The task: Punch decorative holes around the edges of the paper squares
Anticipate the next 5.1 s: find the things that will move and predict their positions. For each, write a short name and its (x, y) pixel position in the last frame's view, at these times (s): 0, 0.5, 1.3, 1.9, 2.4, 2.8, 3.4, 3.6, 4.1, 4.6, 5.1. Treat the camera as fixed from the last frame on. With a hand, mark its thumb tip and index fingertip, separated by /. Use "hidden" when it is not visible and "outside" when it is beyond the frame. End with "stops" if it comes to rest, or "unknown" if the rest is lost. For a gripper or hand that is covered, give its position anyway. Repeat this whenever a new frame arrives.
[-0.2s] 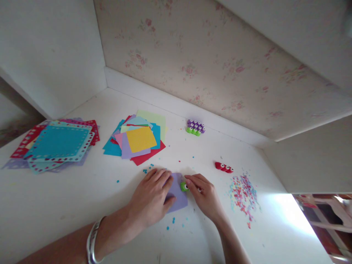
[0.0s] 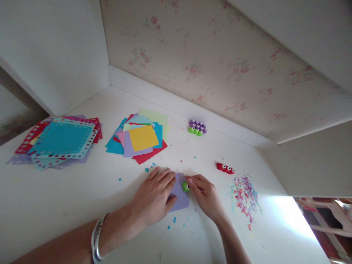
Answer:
lavender paper square: (177, 192) (177, 193) (179, 194) (179, 193) (179, 193) (180, 192) (180, 192) (180, 192) (170, 190) (178, 186) (178, 185)
green craft punch: (186, 186) (185, 187) (185, 188) (200, 190) (211, 186) (240, 164) (232, 166) stops
green craft punch: (200, 133) (200, 133) (200, 133) (200, 133) (200, 133) (200, 133) (200, 133) (200, 133) (200, 134) (194, 172) (193, 174)
left hand: (177, 197)/(180, 181) (177, 197)/(181, 182) (178, 197)/(183, 181) (177, 196)/(181, 182) (176, 196)/(181, 181) (177, 196)/(181, 181) (176, 195)/(182, 182) (176, 192)/(180, 180) (167, 180)/(170, 172) (176, 174)/(175, 172) (176, 173)/(174, 170)
right hand: (190, 180)/(183, 183) (188, 181)/(181, 179) (187, 181)/(180, 175) (205, 184)/(198, 182) (217, 189)/(213, 183) (243, 165)/(242, 162) (242, 161)/(239, 158) (229, 149)/(226, 146) (201, 135)/(199, 134) (199, 175)/(198, 169) (197, 177)/(197, 171)

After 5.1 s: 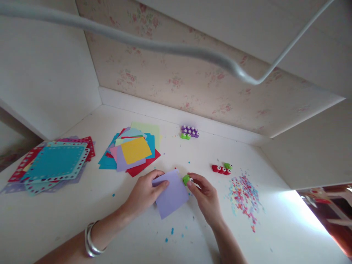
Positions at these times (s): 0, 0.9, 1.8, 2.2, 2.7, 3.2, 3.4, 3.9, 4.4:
green craft punch: (187, 180) (185, 183) (179, 188) stops
left hand: (167, 181)/(167, 179) (168, 182)/(167, 179) (169, 191)/(172, 177) (170, 201)/(171, 187) stops
right hand: (189, 183)/(189, 177) (185, 187)/(184, 182) (185, 183)/(182, 183) (180, 186)/(176, 188) (179, 185)/(174, 186) (179, 185)/(174, 184) (182, 180)/(177, 176) (178, 183)/(174, 179) (177, 184)/(172, 179)

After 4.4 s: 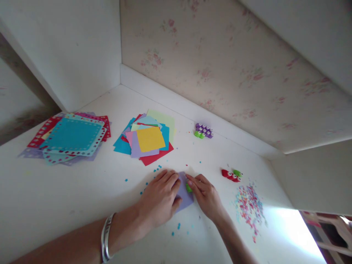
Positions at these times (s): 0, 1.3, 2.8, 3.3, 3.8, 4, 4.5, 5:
lavender paper square: (181, 192) (183, 193) (178, 191) (179, 188) (185, 180) (185, 179) (184, 179) (184, 182)
green craft punch: (189, 187) (239, 173) (233, 170) stops
green craft punch: (202, 136) (202, 136) (202, 138) (202, 175) (200, 183) (199, 185) stops
left hand: (180, 197)/(184, 184) (180, 195)/(184, 182) (174, 195)/(181, 176) (171, 190)/(184, 172) (184, 175)/(180, 174) (184, 174)/(180, 171) (183, 175)/(179, 174) (182, 177)/(178, 175)
right hand: (191, 182)/(184, 175) (247, 174)/(241, 172) (205, 140)/(201, 137) (208, 179)/(207, 173) (206, 190)/(206, 184) (205, 191)/(204, 186) stops

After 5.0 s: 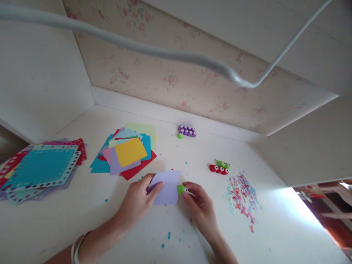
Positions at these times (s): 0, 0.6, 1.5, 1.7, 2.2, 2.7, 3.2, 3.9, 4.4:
lavender paper square: (165, 188) (166, 191) (165, 197) stops
green craft punch: (181, 189) (176, 195) (173, 197) (172, 197) (171, 197) stops
left hand: (162, 183)/(159, 183) (164, 192)/(162, 174) (163, 202)/(166, 196) (163, 202)/(165, 197) stops
right hand: (185, 194)/(184, 188) (178, 199)/(178, 192) (180, 194)/(176, 192) (180, 194)/(176, 191) (180, 194)/(176, 191) (179, 185)/(175, 179) (183, 189)/(179, 182) (180, 190)/(176, 183) (180, 190)/(176, 184)

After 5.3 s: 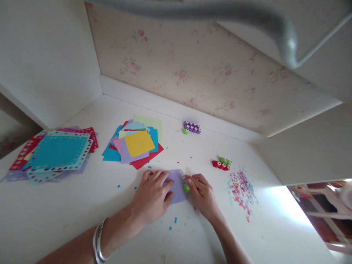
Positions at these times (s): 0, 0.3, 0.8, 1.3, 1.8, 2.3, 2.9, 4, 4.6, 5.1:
green craft punch: (187, 188) (194, 189) (207, 185) (220, 158) stops
green craft punch: (185, 131) (185, 131) (185, 131) (185, 131) (185, 131) (186, 131) (198, 165) (195, 178) (193, 179) (188, 184)
left hand: (173, 191)/(175, 186) (173, 191)/(176, 185) (173, 190)/(177, 185) (173, 190)/(177, 184) (173, 188)/(176, 184) (173, 189)/(173, 170) (171, 175)/(171, 173) (173, 176)/(172, 171) (172, 174)/(171, 169) (172, 180)/(174, 172)
right hand: (190, 180)/(184, 176) (201, 183)/(196, 180) (216, 181)/(210, 180) (223, 157)/(219, 159) (237, 133)/(230, 133) (188, 132)/(186, 128) (201, 166)/(199, 164) (197, 182)/(196, 175) (194, 184)/(194, 177) (188, 188)/(188, 183)

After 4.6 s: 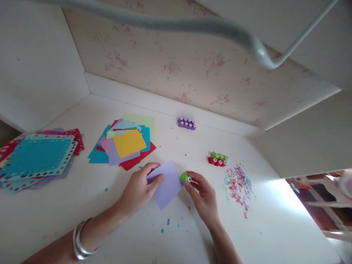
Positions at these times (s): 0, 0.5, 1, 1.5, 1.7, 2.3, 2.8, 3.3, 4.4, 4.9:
lavender paper square: (165, 185) (166, 190) (164, 195) (166, 193) (166, 194) (166, 193) stops
green craft punch: (185, 177) (179, 183) (172, 187) (169, 187) (169, 187) (169, 187) (167, 188) (168, 187) (181, 184) (201, 178)
left hand: (162, 174)/(161, 169) (163, 180)/(165, 172) (163, 188)/(168, 170) (167, 199)/(169, 182) (167, 199)/(168, 182) (168, 200)/(168, 182) (168, 199)/(167, 182) (167, 199)/(167, 182) (166, 199)/(169, 183) (165, 197)/(171, 184)
right hand: (186, 183)/(186, 175) (180, 187)/(181, 182) (185, 179)/(181, 178) (179, 185)/(177, 184) (179, 185)/(177, 184) (179, 186)/(178, 185) (179, 175)/(175, 168) (178, 180)/(174, 170) (190, 181)/(186, 178) (205, 174)/(202, 172)

